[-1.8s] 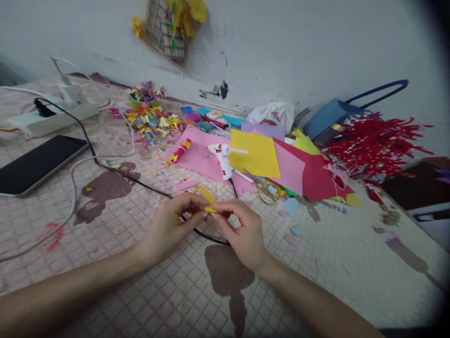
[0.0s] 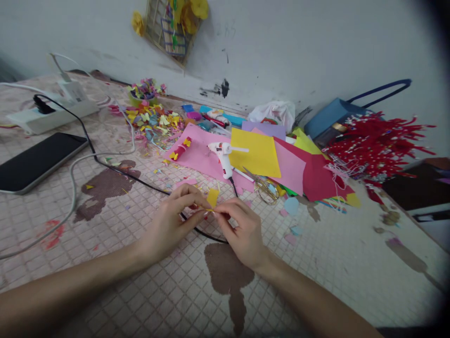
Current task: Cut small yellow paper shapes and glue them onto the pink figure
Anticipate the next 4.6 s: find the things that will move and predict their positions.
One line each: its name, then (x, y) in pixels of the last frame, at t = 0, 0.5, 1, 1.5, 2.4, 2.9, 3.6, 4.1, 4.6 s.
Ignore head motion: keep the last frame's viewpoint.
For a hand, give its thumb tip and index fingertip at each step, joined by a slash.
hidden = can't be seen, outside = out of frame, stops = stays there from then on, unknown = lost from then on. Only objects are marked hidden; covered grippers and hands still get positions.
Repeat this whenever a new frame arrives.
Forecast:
yellow paper strip: (212, 200) (208, 200) (207, 201) (212, 212) (212, 215) (210, 212) (210, 212) (210, 214) (210, 216)

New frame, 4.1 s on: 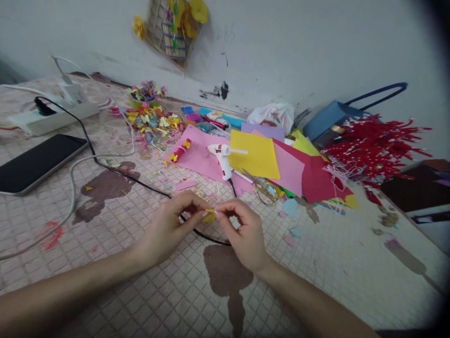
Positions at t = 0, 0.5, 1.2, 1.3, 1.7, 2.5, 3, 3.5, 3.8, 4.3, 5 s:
yellow paper strip: (209, 216) (209, 218) (209, 222) (208, 223) (209, 223) (208, 222) (213, 210) (222, 198) (228, 204) (224, 202) (215, 192)
left hand: (205, 212)/(210, 213) (209, 212)/(210, 214) (210, 214)/(210, 217) (210, 215)/(210, 217) (209, 213)/(212, 218) (210, 213)/(208, 220) (210, 207)/(209, 223) (205, 206)/(204, 216) (208, 209)/(208, 217) (210, 215)/(207, 220) (204, 200)/(200, 207)
right hand: (219, 213)/(215, 215) (218, 214)/(214, 217) (216, 215)/(214, 220) (216, 216)/(214, 220) (219, 214)/(219, 221) (214, 216)/(216, 222) (224, 219)/(216, 223) (226, 204)/(220, 220) (214, 216)/(213, 214) (213, 216)/(212, 213) (246, 192)/(246, 191)

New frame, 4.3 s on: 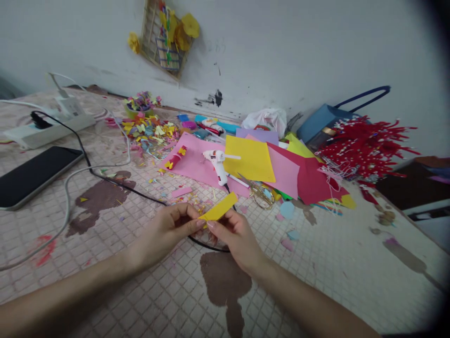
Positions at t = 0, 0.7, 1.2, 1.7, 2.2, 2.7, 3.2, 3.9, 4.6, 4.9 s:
yellow paper strip: (219, 208) (210, 199) (209, 197) (201, 184) (201, 182) (205, 189) (209, 192) stops
gold-handled scissors: (255, 190) (255, 190) (255, 188) (244, 199) (222, 225) (208, 226) stops
left hand: (205, 222)/(202, 227) (199, 207)/(195, 214) (198, 204)/(194, 209) (190, 195)/(188, 199) (191, 195)/(189, 199) (195, 202)/(194, 208) stops
right hand: (208, 223)/(207, 220) (241, 197)/(242, 195) (258, 193)/(263, 194) (240, 207)/(242, 203) (218, 235)/(227, 239) (208, 238)/(220, 247) (215, 237)/(218, 248) (212, 240)/(217, 250) stops

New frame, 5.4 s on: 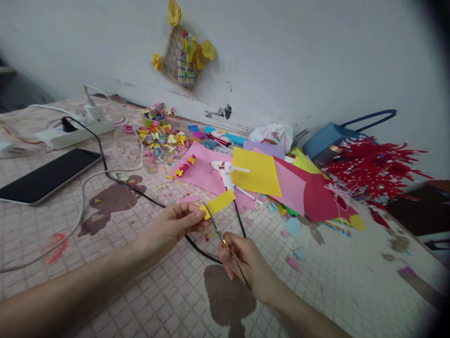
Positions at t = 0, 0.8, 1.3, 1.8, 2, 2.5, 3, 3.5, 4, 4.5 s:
yellow paper strip: (218, 204) (214, 218) stops
gold-handled scissors: (221, 238) (230, 227) (231, 225) (234, 223) (233, 223) (233, 223) (233, 222) (238, 221) (235, 224) (235, 223)
left hand: (206, 213)/(204, 219) (205, 239)/(219, 242) (208, 237)/(221, 234) (219, 238)/(212, 249) (219, 242)/(212, 250) (216, 235)/(215, 244) (217, 236)/(214, 242) (215, 234)/(212, 236) (215, 237)/(215, 230) (217, 243)/(218, 233)
right hand: (215, 247)/(226, 264) (222, 242)/(218, 244) (222, 240)/(224, 245) (224, 233)/(222, 241) (222, 234)/(223, 243) (220, 235)/(222, 241) (220, 236)/(220, 239) (226, 231)/(224, 236) (223, 235)/(226, 243) (224, 234)/(228, 248)

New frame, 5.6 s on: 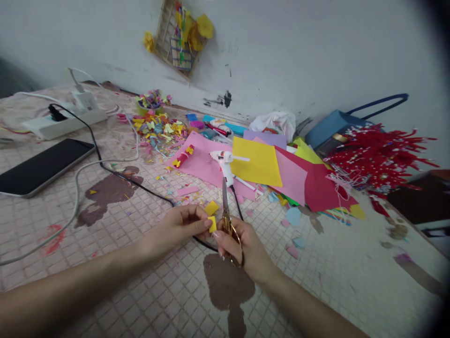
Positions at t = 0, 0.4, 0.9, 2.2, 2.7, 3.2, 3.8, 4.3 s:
small folded yellow paper piece: (212, 223) (200, 197) (197, 192) (205, 204) (205, 205) stops
gold-handled scissors: (227, 219) (224, 228) (217, 232) (218, 239) (218, 239) (218, 241) (218, 241) (222, 239)
left hand: (214, 223)/(210, 226) (199, 197)/(199, 200) (195, 193)/(197, 192) (205, 205)/(200, 210) stops
right hand: (216, 231)/(218, 238) (233, 228)/(216, 249) (229, 228)/(212, 260) (225, 239)/(213, 266) (224, 241)/(213, 270) (223, 243)/(209, 268) (223, 242)/(212, 267) (225, 239)/(217, 263)

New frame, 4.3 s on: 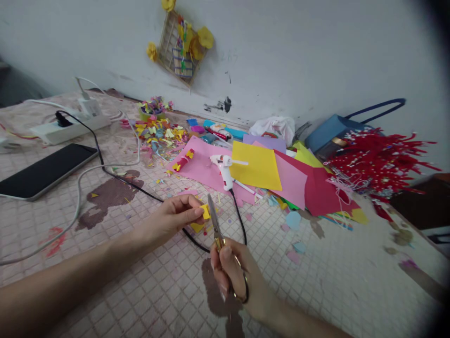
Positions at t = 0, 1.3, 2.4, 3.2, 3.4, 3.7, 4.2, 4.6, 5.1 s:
small folded yellow paper piece: (205, 211) (215, 234) (213, 231) (212, 229) (213, 234) (211, 234) (212, 237) (211, 240) (211, 236)
gold-handled scissors: (219, 242) (233, 220) (231, 221) stops
left hand: (203, 209)/(199, 215) (210, 233)/(216, 237) (213, 230)/(212, 228) (212, 226)/(208, 236) (214, 229)/(208, 241) (216, 239)/(208, 244) (216, 235)/(207, 244) (217, 235)/(207, 244) (216, 240)/(208, 245)
right hand: (222, 243)/(214, 266) (219, 237)/(221, 239) (217, 234)/(219, 239) (219, 233)/(221, 241) (218, 233)/(219, 241) (216, 237)/(218, 246) (216, 237)/(218, 246) (215, 238)/(217, 246) (217, 234)/(218, 245)

